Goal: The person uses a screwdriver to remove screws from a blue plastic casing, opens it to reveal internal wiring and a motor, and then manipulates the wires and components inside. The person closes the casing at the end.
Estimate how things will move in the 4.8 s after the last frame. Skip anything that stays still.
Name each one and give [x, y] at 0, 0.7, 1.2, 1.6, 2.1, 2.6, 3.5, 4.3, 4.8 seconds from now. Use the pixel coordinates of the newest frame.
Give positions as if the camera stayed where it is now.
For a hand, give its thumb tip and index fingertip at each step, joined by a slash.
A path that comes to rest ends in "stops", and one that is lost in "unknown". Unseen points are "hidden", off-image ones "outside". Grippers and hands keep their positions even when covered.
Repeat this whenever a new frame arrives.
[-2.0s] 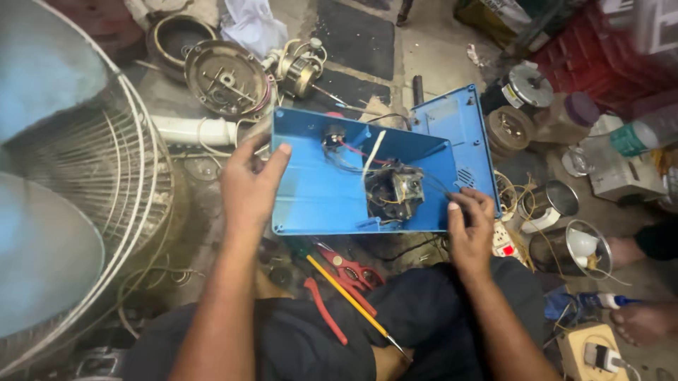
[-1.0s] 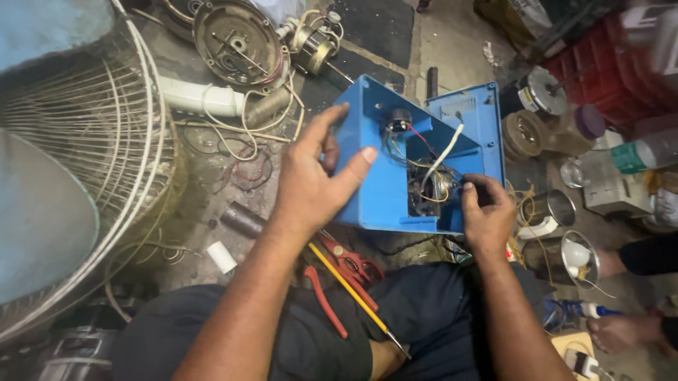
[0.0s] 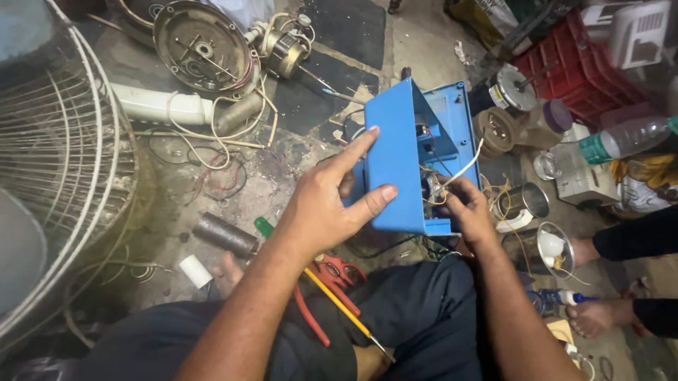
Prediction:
blue plastic casing with motor and wiring: [408, 161] [413, 163] [415, 163] [415, 162] [392, 167] [398, 165] [416, 162] [420, 165] [425, 162]
left hand: [393, 196]/[372, 129] [397, 199]/[378, 134] [396, 198]/[380, 132] [397, 197]/[380, 132] [355, 159]/[320, 122] [365, 165]/[332, 120] [405, 205]/[378, 143] [408, 218]/[384, 151] [408, 224]/[387, 161]
right hand: [443, 195]/[441, 183] [446, 189]/[442, 180] [445, 187]/[441, 180] [445, 188]/[444, 177] [428, 185]/[432, 169] [434, 187]/[438, 168] [446, 187]/[444, 169] stops

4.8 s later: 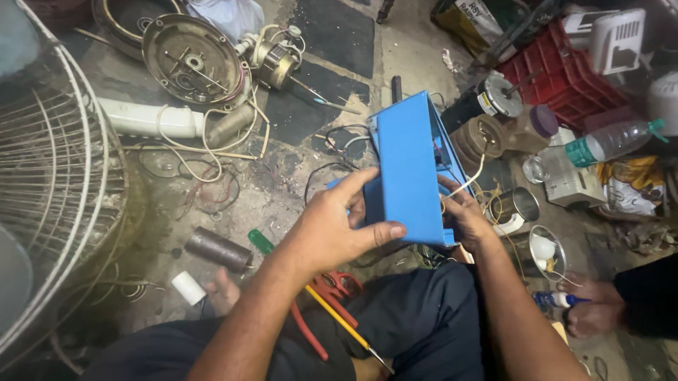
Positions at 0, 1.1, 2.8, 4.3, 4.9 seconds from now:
blue plastic casing with motor and wiring: [413, 171] [312, 194] hidden [319, 195] [313, 198]
left hand: [397, 235]/[375, 173] [182, 150]/[184, 135] outside [312, 203]/[327, 177] [329, 200]/[330, 172]
right hand: [436, 196]/[433, 178] [387, 188]/[387, 175] unknown

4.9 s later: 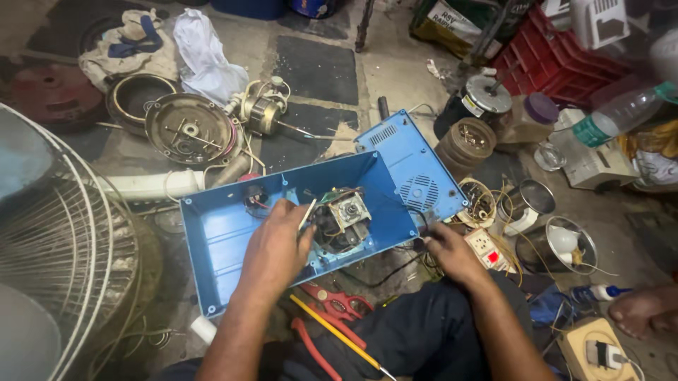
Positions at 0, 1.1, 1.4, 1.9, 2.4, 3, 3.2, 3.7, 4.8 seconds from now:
left hand: [311, 230]/[308, 205] [258, 214]/[255, 201] [259, 213]/[247, 192] [301, 238]/[293, 220] [344, 213]/[335, 211] [338, 190]/[332, 189] [332, 204]/[330, 183] [311, 193]/[321, 183] [165, 251]/[164, 248]
right hand: [428, 227]/[432, 211] [406, 201]/[403, 195] [406, 205]/[407, 199] [423, 217]/[409, 212] [429, 208]/[411, 202] [400, 221]/[399, 207] stops

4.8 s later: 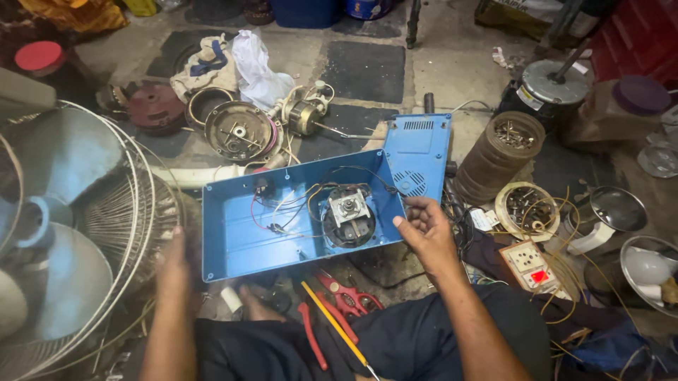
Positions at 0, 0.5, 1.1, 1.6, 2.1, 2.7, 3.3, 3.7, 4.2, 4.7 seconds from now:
blue plastic casing with motor and wiring: [303, 216] [311, 222] [314, 217] [313, 217] [316, 217] [316, 218] [300, 221] stops
left hand: [183, 225]/[189, 223] [218, 244]/[222, 209] [223, 235]/[225, 205] [223, 234]/[221, 203] [222, 232]/[222, 203] [220, 230]/[223, 205] [217, 237]/[219, 218] stops
right hand: [397, 221]/[405, 204] [392, 239]/[396, 218] [357, 269]/[361, 227] [362, 270]/[360, 228] [354, 274]/[362, 226] [393, 231]/[388, 218] [369, 230]/[362, 211] [374, 230]/[365, 218] stops

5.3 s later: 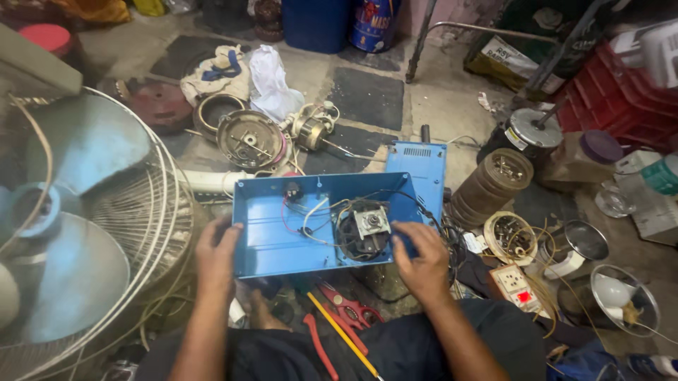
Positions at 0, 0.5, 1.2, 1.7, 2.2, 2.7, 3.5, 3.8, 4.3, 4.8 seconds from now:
left hand: [236, 227]/[230, 215] [234, 223]/[232, 218] [229, 224]/[227, 220] [249, 205]/[223, 178] [232, 177]/[234, 175] [199, 220]/[210, 204] [279, 242]/[278, 233] stops
right hand: [399, 240]/[399, 224] [549, 233]/[490, 199] [423, 251]/[414, 248] [420, 253]/[410, 247] [417, 255]/[412, 250] [499, 264]/[481, 237] [410, 291]/[423, 242] [411, 292]/[423, 242] [440, 223]/[437, 209] [421, 216]/[419, 213]

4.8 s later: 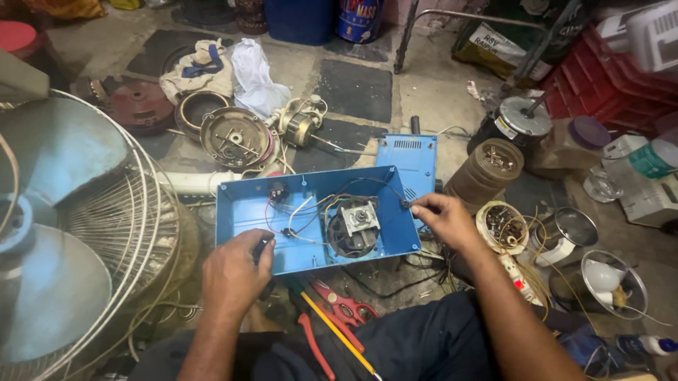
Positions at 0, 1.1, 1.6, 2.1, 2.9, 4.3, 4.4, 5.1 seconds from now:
left hand: [271, 244]/[269, 236] [269, 241]/[266, 232] [270, 241]/[268, 232] [246, 228]/[210, 200] [289, 235]/[258, 199] [277, 236]/[268, 227] [277, 236]/[268, 228] [269, 242]/[265, 234]
right hand: [413, 211]/[411, 207] [410, 219]/[409, 207] [411, 216]/[410, 209] [418, 233]/[427, 202] [406, 245]/[415, 210] stops

